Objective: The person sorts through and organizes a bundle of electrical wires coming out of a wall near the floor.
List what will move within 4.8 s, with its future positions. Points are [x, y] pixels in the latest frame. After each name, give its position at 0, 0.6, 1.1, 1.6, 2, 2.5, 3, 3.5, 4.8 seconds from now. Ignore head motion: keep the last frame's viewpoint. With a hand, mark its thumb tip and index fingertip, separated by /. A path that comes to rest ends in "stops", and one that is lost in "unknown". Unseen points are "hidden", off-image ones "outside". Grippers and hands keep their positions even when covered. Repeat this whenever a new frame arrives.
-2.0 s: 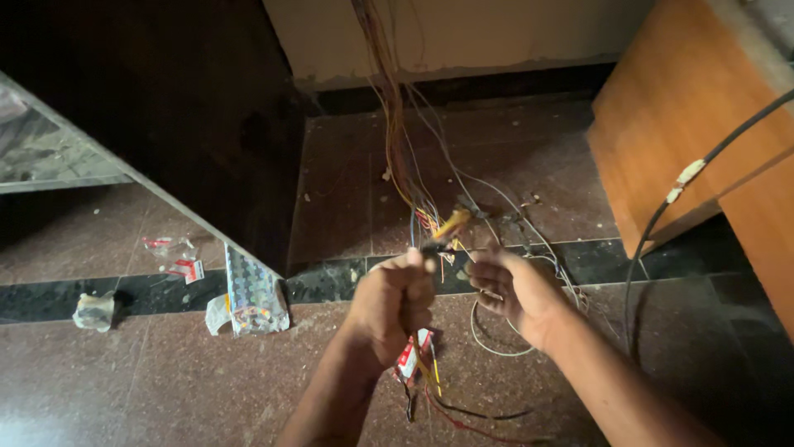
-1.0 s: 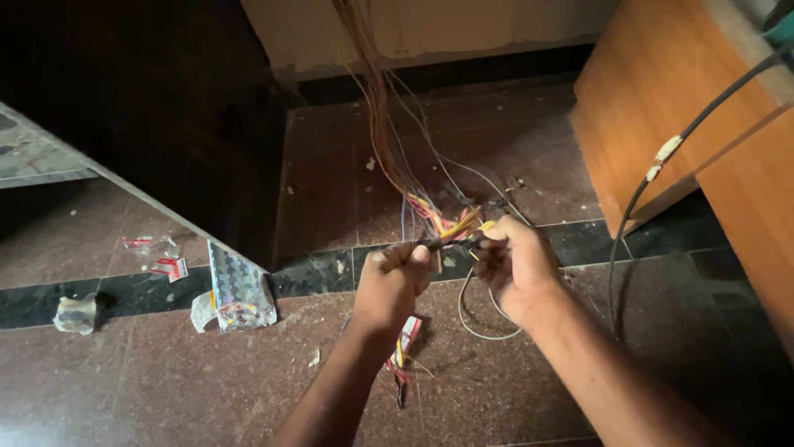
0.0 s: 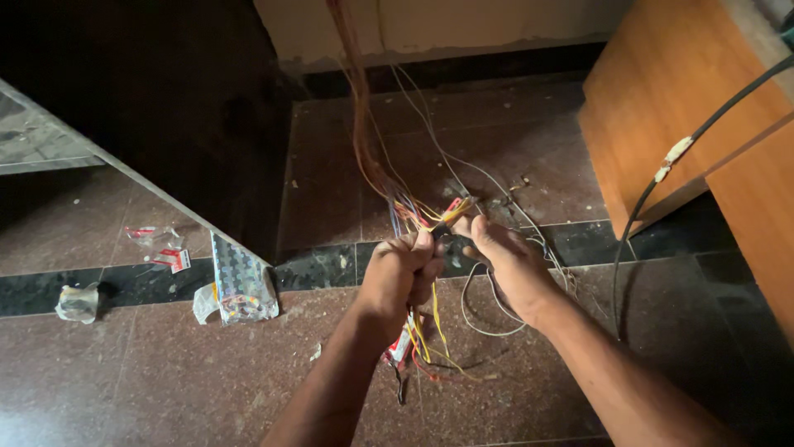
bundle of multicolored electrical wires: [424, 223] [462, 216] [468, 233] [440, 220] [437, 227] [442, 226] [475, 230] [488, 250] [459, 227]
black electrical tape: [443, 231] [462, 231] [480, 252] [442, 229] [473, 232] [449, 243] [480, 262] [487, 273] hidden
left hand: [428, 233]/[439, 255] [442, 240]/[444, 239] [481, 266]/[498, 274] [444, 248]/[452, 229] [452, 276]/[456, 207] [431, 233]/[430, 247] [473, 258]/[481, 284] [503, 296]/[503, 318] [458, 236]/[462, 258]
right hand: [477, 218]/[453, 220] [468, 239]/[462, 232] [465, 262]/[473, 256] [478, 260]/[519, 278] [471, 248]/[478, 259] [463, 263]/[460, 256] [476, 262]/[471, 270] [494, 241]/[474, 250] [504, 239]/[494, 246]

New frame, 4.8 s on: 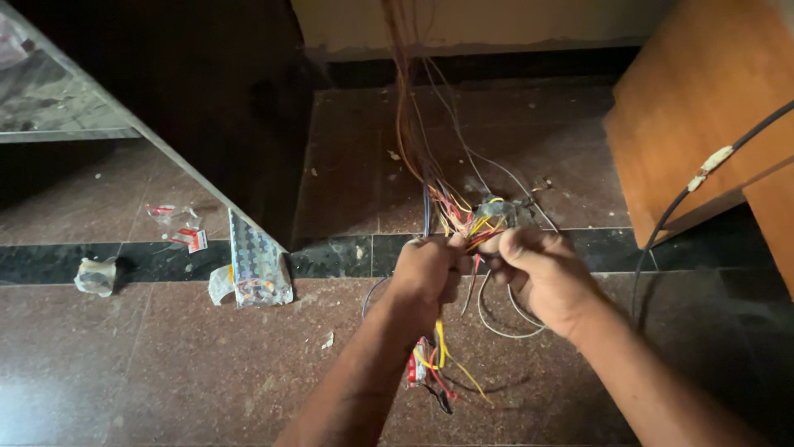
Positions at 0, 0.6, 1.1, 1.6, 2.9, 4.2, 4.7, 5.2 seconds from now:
bundle of multicolored electrical wires: [459, 226] [440, 224] [434, 228] [402, 226] [481, 240] [467, 254] [468, 248] [459, 240]
black electrical tape: hidden [511, 259] [494, 295] hidden hidden hidden hidden hidden
left hand: [458, 235]/[462, 256] [423, 217]/[417, 246] [432, 232]/[438, 245] [389, 228]/[393, 242] [478, 272]/[446, 275] [480, 289]/[492, 289] [470, 309]/[479, 303] [469, 390]/[476, 374]
right hand: [504, 239]/[494, 246] [533, 270]/[527, 279] [496, 330]/[495, 337] [560, 273]/[570, 281] [537, 280]/[532, 282] [495, 302]/[513, 315] [498, 300]/[505, 312] [484, 280]/[480, 292]

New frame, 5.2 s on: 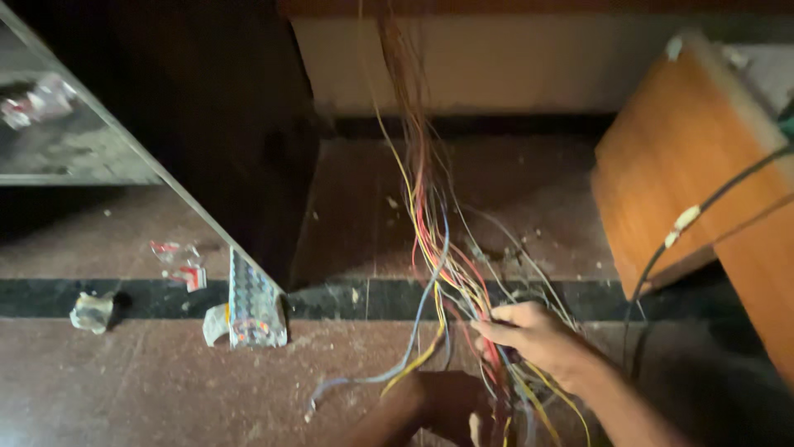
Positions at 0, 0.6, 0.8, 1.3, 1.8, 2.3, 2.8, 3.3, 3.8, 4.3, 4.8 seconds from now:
bundle of multicolored electrical wires: [459, 286] [413, 246] [408, 248] [396, 236] [429, 252] [406, 266] [410, 265] [407, 263] [404, 261] [395, 244] [397, 248]
left hand: [465, 440]/[472, 423] [391, 238]/[391, 268] [371, 220]/[408, 250] [395, 237]/[408, 248] [442, 284]/[450, 267] [406, 269]/[399, 264] [403, 269]/[403, 253] [403, 267]/[402, 250] [402, 266]/[403, 244] [382, 227]/[381, 225] [361, 232]/[359, 235]
right hand: [483, 326]/[478, 337] [467, 432]/[478, 433] [451, 436]/[452, 430] [477, 372]/[477, 361] [473, 275]/[465, 279] [532, 263]/[521, 264] [516, 280]/[498, 270] [506, 287]/[492, 271] [507, 278]/[496, 273] [507, 316]/[500, 303] [514, 294]/[509, 286]

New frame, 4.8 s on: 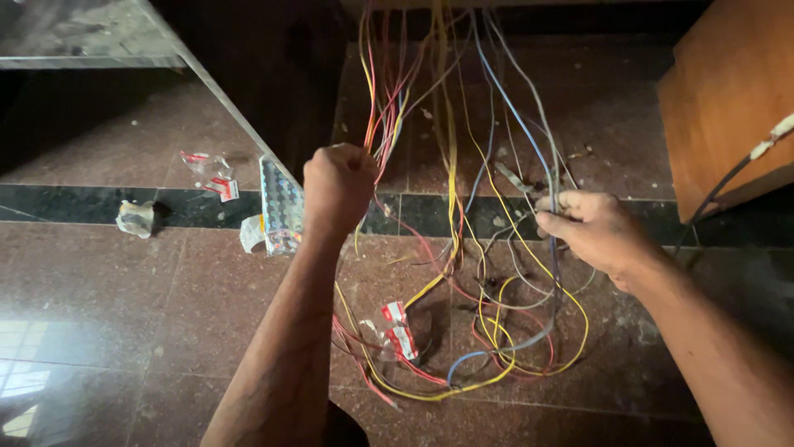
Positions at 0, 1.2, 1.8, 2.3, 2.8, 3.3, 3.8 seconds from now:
bundle of multicolored electrical wires: [409, 174] [438, 207] [464, 200] [465, 204] [463, 219] [457, 218] [459, 211]
left hand: [368, 157]/[367, 161] [417, 151]/[420, 150] [447, 214]/[448, 210] [480, 217]/[483, 220] [397, 155]/[401, 152] [402, 143]/[405, 140] [426, 131]/[441, 146]
right hand: [541, 220]/[536, 211] [447, 248]/[443, 255] [516, 196]/[503, 193] [501, 223]/[483, 208] [528, 219]/[517, 205] [522, 223]/[516, 206] [447, 308]/[445, 284]

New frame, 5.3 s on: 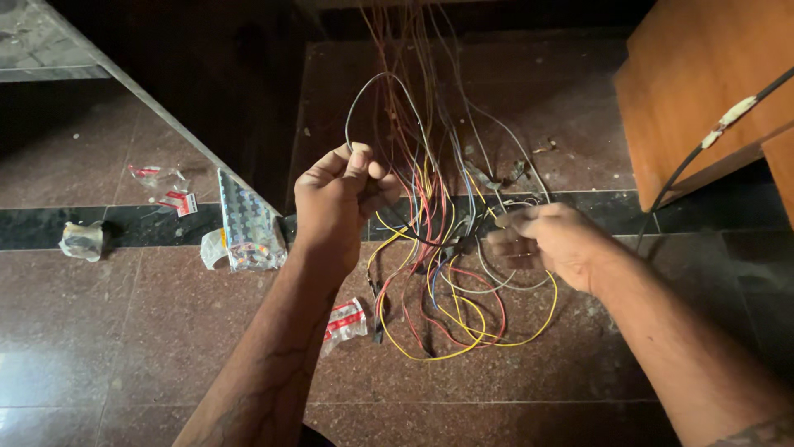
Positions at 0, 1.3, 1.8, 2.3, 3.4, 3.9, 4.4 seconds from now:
bundle of multicolored electrical wires: [432, 223] [440, 224] [440, 224] [443, 214] [438, 203] [423, 215] [432, 204]
left hand: [361, 150]/[370, 154] [323, 214]/[324, 199] [414, 245]/[404, 207] [423, 205]/[410, 170] [452, 198]/[427, 216] [348, 167]/[342, 173] [389, 216]/[366, 212]
right hand: [515, 223]/[501, 223] [502, 259]/[513, 246] [504, 262]/[515, 247] [497, 270]/[498, 258] [446, 263]/[433, 256] [454, 297]/[437, 291] [428, 367]/[417, 364]

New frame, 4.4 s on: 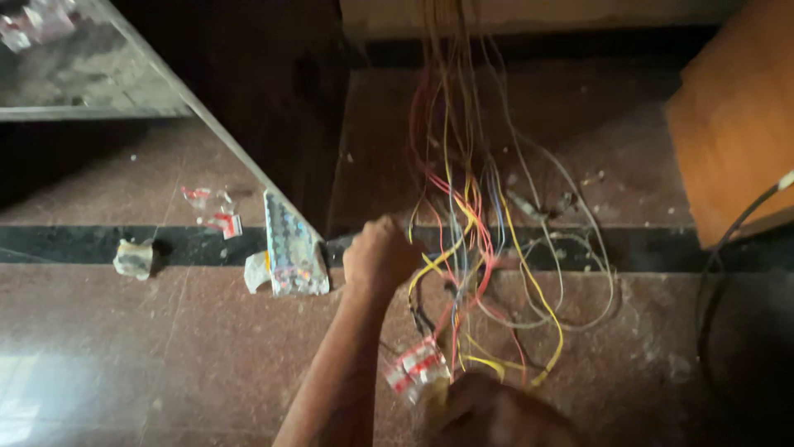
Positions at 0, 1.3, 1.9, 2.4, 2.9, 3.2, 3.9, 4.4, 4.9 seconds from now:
bundle of multicolored electrical wires: [462, 236] [463, 206] [443, 221] [421, 204] [419, 210] [398, 202] [402, 205] [391, 201] [389, 206]
left hand: [419, 246]/[396, 241] [445, 315]/[437, 320] [429, 223]/[395, 178] [454, 86]/[463, 106] [420, 60]/[434, 69] [361, 92]/[377, 102] [343, 86]/[360, 97] [348, 88]/[364, 108] [353, 92]/[367, 109]
right hand: [456, 399]/[444, 395] [454, 145]/[470, 110] [450, 107]/[440, 109] [458, 100]/[441, 103] [428, 259]/[428, 262] [412, 273]/[412, 272] [404, 272]/[410, 274] [388, 276]/[395, 275] [378, 282]/[387, 281]

